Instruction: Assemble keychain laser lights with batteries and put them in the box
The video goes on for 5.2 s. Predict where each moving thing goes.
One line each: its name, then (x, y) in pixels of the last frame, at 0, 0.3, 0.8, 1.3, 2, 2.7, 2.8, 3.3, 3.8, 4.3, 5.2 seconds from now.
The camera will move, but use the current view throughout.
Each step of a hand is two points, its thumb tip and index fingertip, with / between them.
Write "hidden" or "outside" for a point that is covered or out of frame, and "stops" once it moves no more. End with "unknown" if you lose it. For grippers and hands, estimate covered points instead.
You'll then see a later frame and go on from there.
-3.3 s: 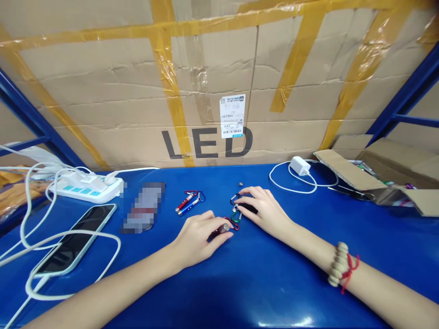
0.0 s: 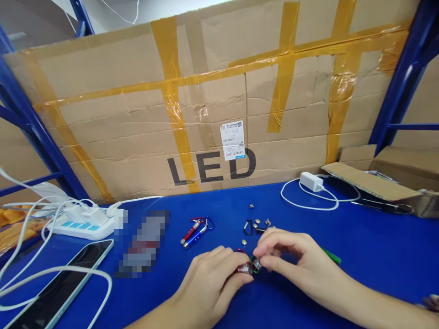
red laser light body: (241, 269) (245, 271) (253, 287) (243, 273) (246, 287) (241, 278) (240, 276) (235, 271) (221, 250) (220, 243) (227, 258)
red carabiner: (240, 251) (240, 251) (240, 251) (240, 251) (240, 251) (240, 251) (240, 251) (240, 251) (240, 251) (240, 251) (248, 269)
silver end cap: (256, 263) (256, 271) (261, 288) (255, 273) (261, 288) (254, 276) (254, 273) (255, 268) (235, 239) (228, 234) (232, 249)
left hand: (251, 272)/(252, 271) (253, 275)/(252, 275) (256, 290)/(267, 279) (247, 271)/(258, 283) (252, 287)/(267, 295) (251, 275)/(248, 293) (251, 274)/(248, 288) (249, 271)/(253, 271) (236, 239)/(237, 248) (231, 232)/(230, 251) (240, 253)/(232, 269)
right hand: (256, 256)/(253, 260) (254, 269)/(258, 266) (257, 305)/(271, 269) (264, 272)/(262, 275) (261, 293)/(268, 298) (247, 280)/(265, 281) (247, 281)/(265, 279) (250, 262)/(261, 271) (270, 218)/(265, 216) (259, 263)/(249, 243) (252, 272)/(241, 265)

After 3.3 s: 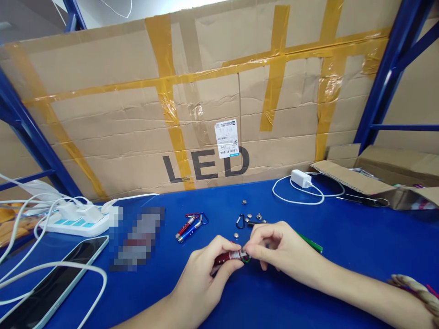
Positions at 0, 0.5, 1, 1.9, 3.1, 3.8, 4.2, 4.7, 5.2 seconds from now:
red laser light body: (226, 259) (213, 241) (213, 235) (218, 249) (226, 252) (233, 268) (232, 267) (225, 256) hidden
red carabiner: (233, 246) (233, 246) (233, 246) (237, 257) (246, 235) (243, 244) (239, 246) (239, 238) (223, 237)
silver end cap: (244, 255) (226, 230) (220, 226) (223, 240) (239, 246) (243, 258) (239, 258) (232, 243) (211, 236)
left hand: (238, 258)/(242, 258) (227, 230)/(228, 239) (223, 224)/(222, 242) (231, 243)/(223, 257) (233, 245)/(239, 247) (243, 266)/(247, 269) (244, 266)/(242, 273) (235, 253)/(240, 254) (210, 237)/(214, 233)
right hand: (238, 249)/(250, 259) (260, 211)/(256, 210) (249, 252)/(240, 235) (241, 259)/(231, 254) (253, 236)/(241, 235) (252, 245)/(237, 240) (248, 247)/(237, 249) (244, 246)/(232, 238) (255, 228)/(243, 220)

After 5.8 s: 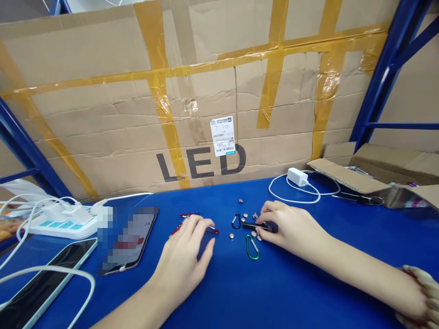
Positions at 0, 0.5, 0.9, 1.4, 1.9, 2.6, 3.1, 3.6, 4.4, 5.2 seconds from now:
black laser light body: (257, 227) (237, 247) (234, 252) (210, 247) (213, 270) (213, 269) (226, 262) (224, 269) stops
silver button battery: (232, 236) (232, 236) (232, 236) (230, 237) (238, 252) (242, 259) (240, 249) (238, 262) (239, 271) hidden
left hand: (209, 236)/(214, 228) (225, 251)/(226, 237) (228, 255)/(233, 248) (212, 245)/(223, 242) (215, 264)/(228, 267) (232, 265)/(235, 263) (239, 271)/(230, 272) (242, 282)/(236, 282) (245, 288)/(237, 283) (245, 281)/(238, 280)
right hand: (259, 227)/(258, 226) (244, 252)/(237, 244) (241, 255)/(234, 247) (241, 267)/(227, 233) (243, 261)/(231, 251) (242, 261)/(240, 260) (243, 251)/(241, 251) (245, 269)/(239, 267) (246, 274)/(245, 277) (245, 273)/(241, 270)

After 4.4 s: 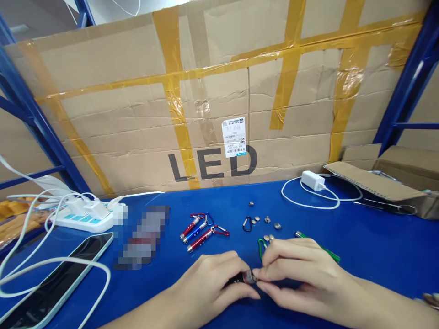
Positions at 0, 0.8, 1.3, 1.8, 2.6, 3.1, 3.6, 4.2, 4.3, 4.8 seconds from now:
black laser light body: (239, 278) (239, 275) (237, 268) (237, 268) (237, 267) (237, 268) (238, 271) stops
silver button battery: (266, 239) (266, 239) (266, 239) (269, 236) hidden hidden (253, 270) hidden hidden hidden
left hand: (261, 294)/(251, 288) (260, 286)/(252, 285) (252, 272)/(248, 273) (254, 274)/(248, 272) (250, 274)/(247, 272) (252, 275)/(248, 274) (255, 281)/(250, 276) stops
right hand: (263, 279)/(261, 283) (261, 278)/(257, 274) (269, 237)/(264, 238) (268, 236)/(260, 235) (268, 240)/(260, 240) (272, 236)/(266, 242) (261, 272)/(255, 271) (262, 241)/(263, 233) (269, 236)/(273, 232) (276, 241)/(263, 241)

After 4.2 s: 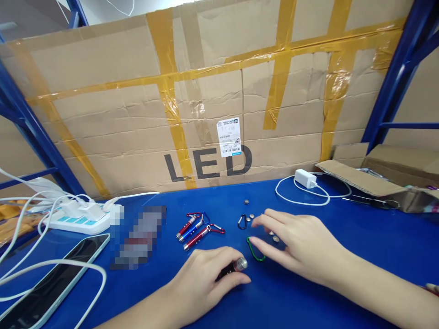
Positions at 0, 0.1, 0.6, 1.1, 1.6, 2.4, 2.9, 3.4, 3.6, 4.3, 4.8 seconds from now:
black laser light body: (233, 268) (233, 268) (232, 268) (232, 267) (230, 264) (232, 268) (225, 250) (228, 246) (227, 247) (231, 257) (234, 253)
silver button battery: (271, 233) (271, 233) (264, 235) (250, 238) (241, 257) hidden hidden hidden hidden hidden hidden
left hand: (248, 274)/(244, 271) (247, 274)/(244, 272) (248, 274)/(243, 272) (247, 273)/(243, 270) (244, 268)/(244, 270) (244, 272)/(242, 274) (225, 249)/(235, 257) (227, 247)/(239, 249) (231, 249)/(241, 245) (237, 261)/(245, 252) (235, 259)/(245, 248)
right hand: (255, 237)/(256, 230) (262, 233)/(267, 228) (269, 237)/(257, 237) (255, 236)/(249, 239) (247, 266)/(245, 268) (262, 217)/(258, 220) (259, 222)/(257, 216) (258, 229)/(258, 225) (257, 219)/(253, 211) (251, 226)/(246, 224) (247, 230)/(241, 228)

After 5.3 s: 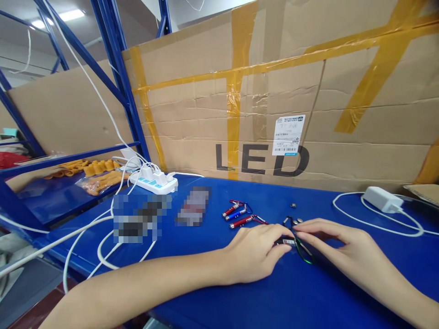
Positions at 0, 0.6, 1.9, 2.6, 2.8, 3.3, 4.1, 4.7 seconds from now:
black laser light body: (283, 242) (284, 244) (280, 244) (290, 254) (292, 258) (295, 259) (283, 242) (288, 257)
silver end cap: hidden hidden (299, 235) (301, 256) (302, 261) (300, 262) (295, 243) (299, 259)
left hand: (288, 246)/(295, 240) (289, 248)/(297, 244) (287, 246)/(293, 245) (291, 252)/(300, 260) (294, 259)/(300, 269) (295, 260)/(304, 266) (290, 243)/(296, 255) (291, 258)/(305, 263)
right hand: (300, 234)/(295, 234) (300, 233)/(293, 235) (307, 235)/(302, 235) (300, 252)/(304, 255) (298, 260)/(304, 258) (297, 266)/(307, 267) (310, 246)/(300, 247) (312, 255)/(311, 271)

